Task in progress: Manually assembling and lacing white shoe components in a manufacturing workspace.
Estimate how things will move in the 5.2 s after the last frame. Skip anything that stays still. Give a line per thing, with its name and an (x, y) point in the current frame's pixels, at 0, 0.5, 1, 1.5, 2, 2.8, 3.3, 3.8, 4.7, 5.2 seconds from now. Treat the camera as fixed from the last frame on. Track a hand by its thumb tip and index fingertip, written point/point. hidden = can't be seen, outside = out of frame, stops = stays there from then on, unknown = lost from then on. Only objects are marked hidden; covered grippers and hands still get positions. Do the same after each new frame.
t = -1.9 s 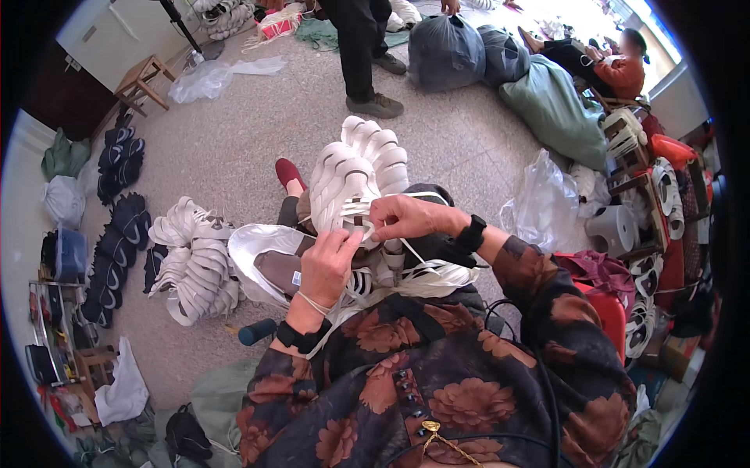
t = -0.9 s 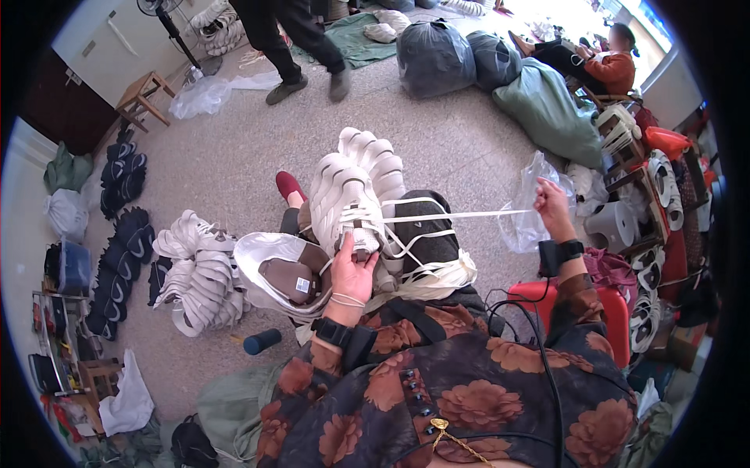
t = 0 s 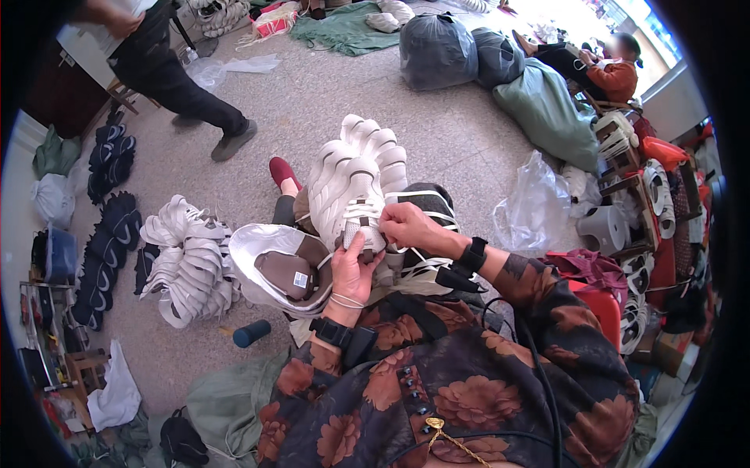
white shoelace: (368, 214) (363, 213) (360, 215) (318, 245) (365, 213) (362, 219) (395, 208) (382, 212) (362, 208) (366, 208)
left hand: (359, 232)/(363, 224) (362, 234)/(362, 226) (373, 236)/(367, 225) (369, 234)/(364, 227) (366, 245)/(370, 240) (325, 230)/(324, 224) (370, 242)/(364, 234) (375, 233)/(372, 223) (377, 232)/(376, 219) (374, 228)/(373, 215)
right hand: (380, 225)/(385, 232) (378, 222)/(380, 220) (367, 221)/(370, 216) (241, 94)/(239, 113) (388, 222)/(396, 220) (413, 238)/(413, 239) (509, 161)/(508, 186) (535, 153)/(530, 149) (385, 220)/(384, 214) (388, 212)/(389, 211)

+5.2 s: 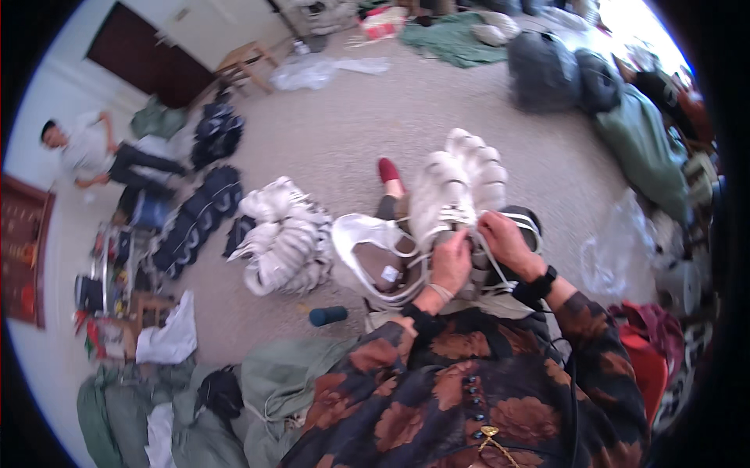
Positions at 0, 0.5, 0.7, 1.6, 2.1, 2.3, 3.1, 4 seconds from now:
left hand: (464, 241)/(466, 228) (463, 235)/(467, 225) (462, 237)/(467, 227) (420, 287)/(423, 290) (427, 225)/(433, 229) (432, 214)/(437, 219) (408, 317)/(399, 316) (443, 231)/(443, 221)
right hand: (480, 228)/(481, 227) (480, 230)/(481, 228) (471, 241)/(478, 229) (474, 237)/(477, 227) (478, 229)/(477, 227) (475, 242)/(477, 241) (466, 239)/(470, 228) (472, 235)/(474, 219)

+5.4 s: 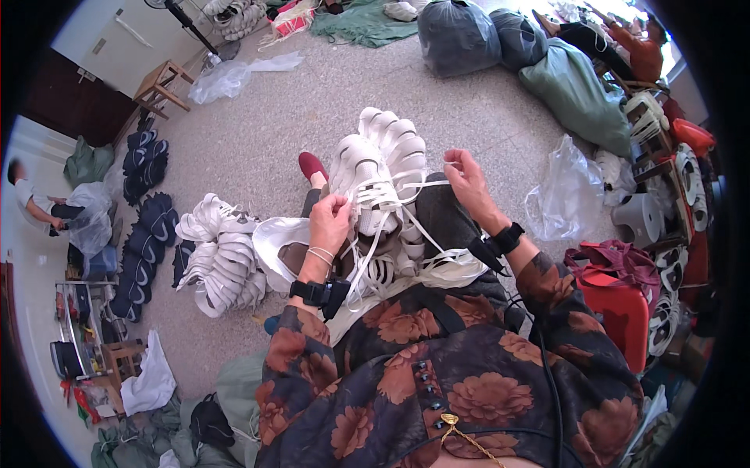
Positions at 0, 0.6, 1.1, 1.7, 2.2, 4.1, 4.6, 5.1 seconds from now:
white shoelace: (380, 200) (382, 194) (375, 188) (379, 203) (379, 205) (393, 211) (392, 220) (381, 202)
left hand: (347, 202)/(348, 202) (365, 207)/(362, 209) (366, 219)/(359, 209) (352, 219)/(349, 216) (351, 208)/(350, 202) (373, 208)/(368, 209) (370, 217)/(367, 211) (309, 223)/(313, 213)
right hand: (447, 164)/(445, 157) (385, 214)/(375, 212) (367, 209)/(367, 217) (489, 205)/(493, 209) (424, 215)/(421, 209) (464, 245)/(453, 245) (451, 282)/(446, 287) (447, 196)/(448, 195)

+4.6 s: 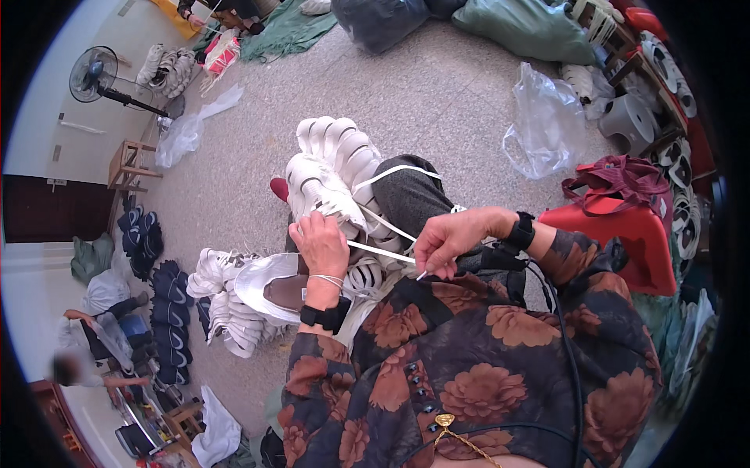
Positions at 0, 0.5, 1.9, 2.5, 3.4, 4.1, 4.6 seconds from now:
white shoelace: (354, 228) (338, 215) stops
left hand: (339, 229)/(333, 225) (281, 259)/(281, 248) (352, 225)/(355, 222) (355, 223)/(361, 223) (345, 285)/(344, 284) (352, 299)/(358, 305) (322, 234)/(319, 225)
right hand: (428, 272)/(426, 277) (402, 183)/(403, 181) (367, 220)/(368, 215) (365, 216)/(366, 212) (354, 221)/(357, 216) (360, 229)/(364, 216) (362, 223)/(361, 208)

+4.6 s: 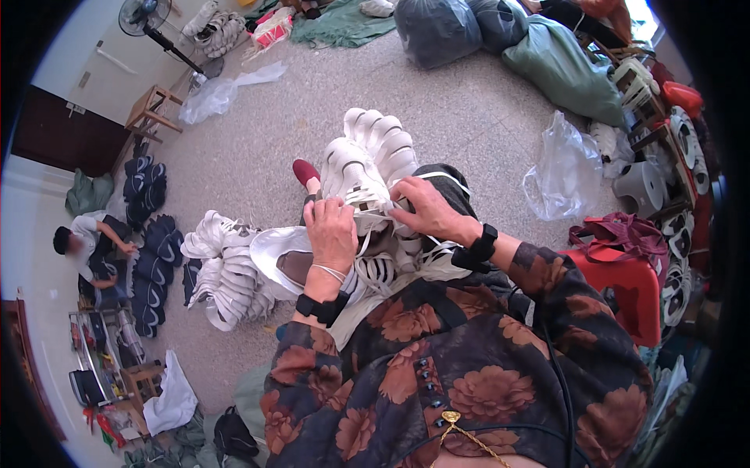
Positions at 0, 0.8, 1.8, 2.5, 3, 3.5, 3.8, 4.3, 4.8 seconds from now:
left hand: (351, 217)/(351, 208) (323, 237)/(325, 230) (334, 220)/(334, 220) (350, 228)/(343, 219) (350, 234)/(342, 221) (346, 220)/(340, 218) (343, 217)/(339, 219) (330, 215)/(329, 211) (338, 217)/(338, 213)
right hand: (393, 217)/(395, 202) (409, 174)/(405, 176) (358, 230)/(355, 231) (359, 225)/(354, 228) (392, 228)/(393, 231) (440, 221)/(444, 223) (420, 206)/(421, 208) (399, 188)/(384, 200) (422, 201)/(419, 196)

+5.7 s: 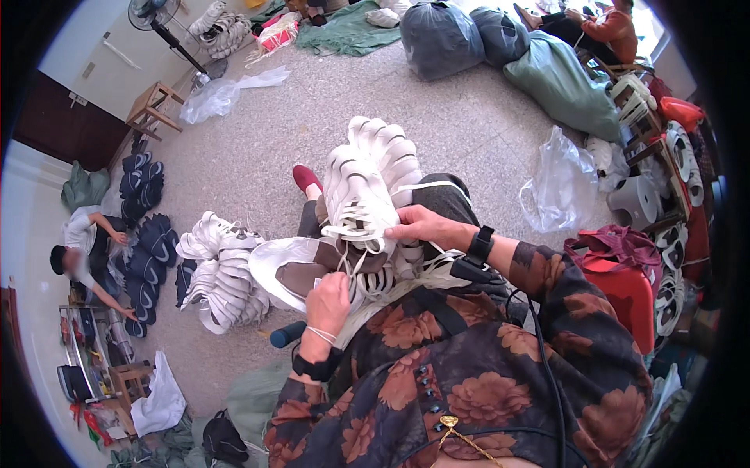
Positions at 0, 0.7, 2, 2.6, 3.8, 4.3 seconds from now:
white shoe upper: (364, 215) (337, 196) (325, 203) (331, 196) (336, 205) (341, 226)
white shoelace: (360, 228) (361, 187) (345, 198) hidden hidden hidden
bundle of laced white shoe uppers: (302, 271) (301, 247) (329, 267) (329, 267) (340, 261) (343, 268)
left hand: (346, 279)/(341, 275) (361, 264)/(359, 260) (327, 241)/(321, 235) (330, 219)/(330, 221) (304, 190)/(314, 183) (291, 187)/(295, 190)
right hand: (385, 224)/(383, 225) (328, 291)/(312, 282) (359, 212)/(352, 200) (382, 197)/(381, 180) (349, 222)/(338, 214) (388, 256)/(382, 251)

